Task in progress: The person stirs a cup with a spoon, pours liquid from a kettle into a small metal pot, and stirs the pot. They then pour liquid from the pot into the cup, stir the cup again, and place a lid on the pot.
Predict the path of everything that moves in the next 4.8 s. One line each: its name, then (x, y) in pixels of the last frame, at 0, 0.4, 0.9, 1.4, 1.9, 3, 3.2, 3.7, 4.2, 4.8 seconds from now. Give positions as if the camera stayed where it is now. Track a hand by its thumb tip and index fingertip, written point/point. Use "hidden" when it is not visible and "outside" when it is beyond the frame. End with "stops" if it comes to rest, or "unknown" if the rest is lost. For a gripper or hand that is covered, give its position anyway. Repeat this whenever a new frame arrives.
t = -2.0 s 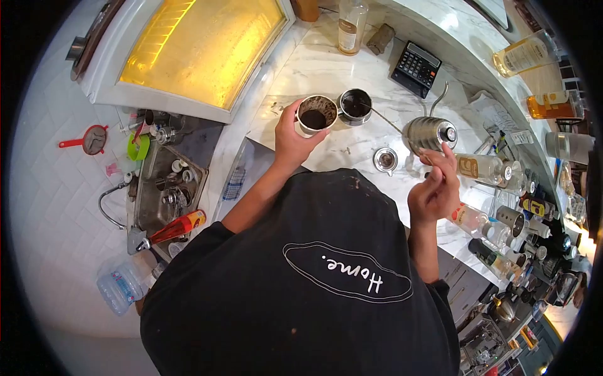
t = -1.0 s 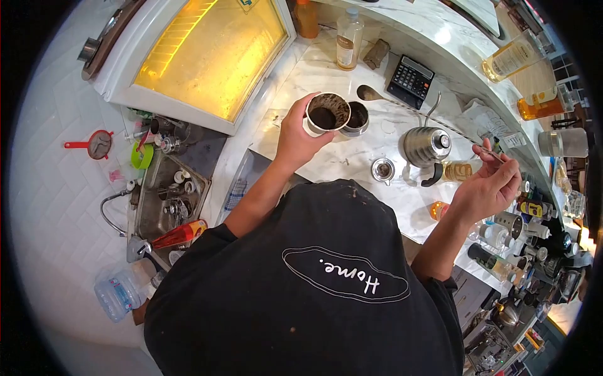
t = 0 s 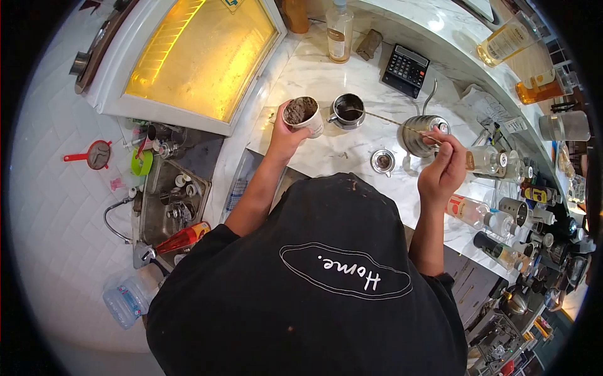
long twisted bar spoon: (398, 123) (395, 123) (393, 125) (393, 125) (394, 127) (413, 125) (408, 120) stops
right hand: (444, 141)/(439, 133) (442, 144)/(437, 137) (438, 146)/(434, 140) (439, 149)/(432, 143) (438, 155)/(431, 149) (481, 151)/(470, 143) (474, 149)/(465, 142) (467, 148)/(459, 138) stops

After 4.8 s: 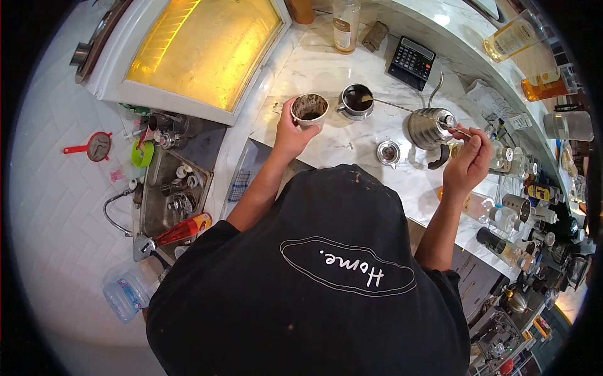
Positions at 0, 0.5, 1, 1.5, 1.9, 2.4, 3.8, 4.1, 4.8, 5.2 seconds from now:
paper cup with coffee grounds: (309, 110) (313, 106) (310, 105) (307, 105) (304, 104) (315, 84) (377, 60) stops
long twisted bar spoon: (416, 113) (421, 112) (414, 113) (411, 112) (420, 111) (409, 96) (401, 30) stops
right hand: (474, 136)/(469, 128) (478, 136)/(473, 126) (471, 136)/(465, 126) (466, 136)/(462, 126) (495, 140)/(486, 132) (497, 129)/(484, 124) (404, 20)/(406, 27) (396, 26)/(401, 32) (429, 79)/(435, 81) (441, 153)/(450, 156)

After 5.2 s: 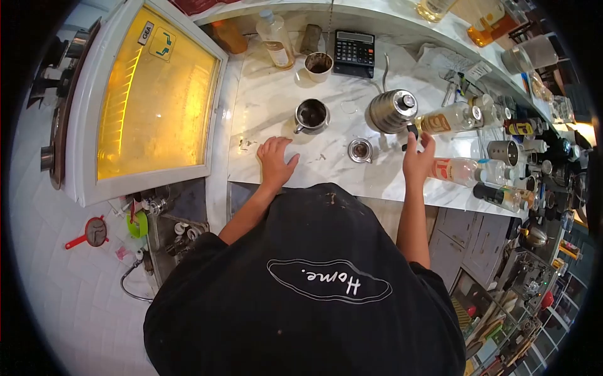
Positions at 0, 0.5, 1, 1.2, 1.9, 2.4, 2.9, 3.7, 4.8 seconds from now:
steel gooseneck kettle: (392, 111) (392, 117) (397, 138) (388, 155) (382, 159) (391, 163) (387, 161) stops
right hand: (409, 134)/(420, 132) (409, 130)/(405, 141) (425, 154)/(425, 169) (413, 166)/(419, 181) (401, 169)/(411, 181) (408, 175)/(417, 179) (405, 172)/(416, 182) (407, 170)/(418, 181) (410, 168)/(418, 172)

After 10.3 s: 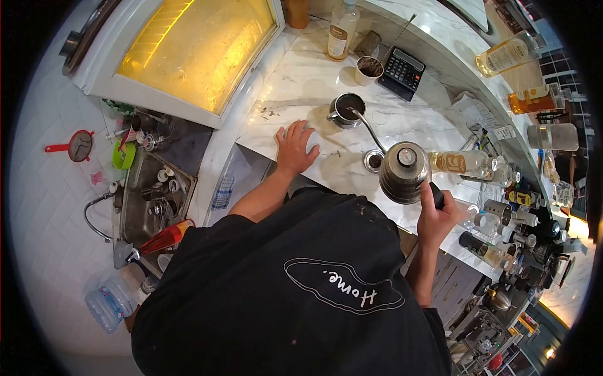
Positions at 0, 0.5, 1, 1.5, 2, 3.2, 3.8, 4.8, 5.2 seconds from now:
long twisted bar spoon: (394, 44) (394, 44) (394, 44) (394, 44) (394, 44) (394, 44) (394, 44) (396, 51) (416, 67)
steel gooseneck kettle: (404, 171) (406, 176) (410, 172) (406, 169) (395, 168) (417, 131) (413, 130) stops
right hand: (424, 185)/(429, 198) (424, 188)/(430, 199) (426, 184)/(431, 199) (423, 180)/(426, 196) (418, 179)/(417, 194) (433, 147)/(424, 157) (419, 148)/(412, 155) (388, 50)/(387, 59) (405, 59)/(400, 63)

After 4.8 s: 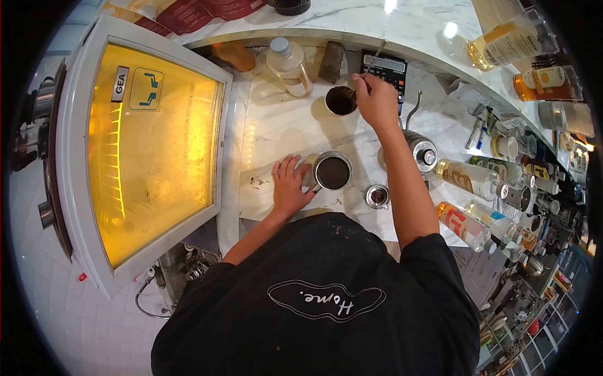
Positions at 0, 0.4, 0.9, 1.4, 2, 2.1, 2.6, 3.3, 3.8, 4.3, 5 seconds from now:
long twisted bar spoon: (366, 73) (395, 96) (416, 142) (382, 214) (370, 217) (371, 214) (374, 214) (366, 222) (372, 216) (374, 223) (366, 219)
left hand: (314, 188)/(307, 165) (315, 188)/(307, 166) (315, 187)/(307, 168) (311, 200)/(299, 178) (315, 188)/(317, 186) (316, 189)/(318, 188) (317, 189)/(318, 193) stops
right hand: (355, 77)/(358, 86) (380, 91)/(375, 95) (424, 136)/(408, 131) (381, 211)/(372, 206) (352, 204)/(350, 200) (354, 202)/(352, 197) (355, 201)/(354, 197) (349, 207)/(346, 204) (352, 201)/(351, 197) (360, 207)/(356, 203) (353, 205)/(350, 201)

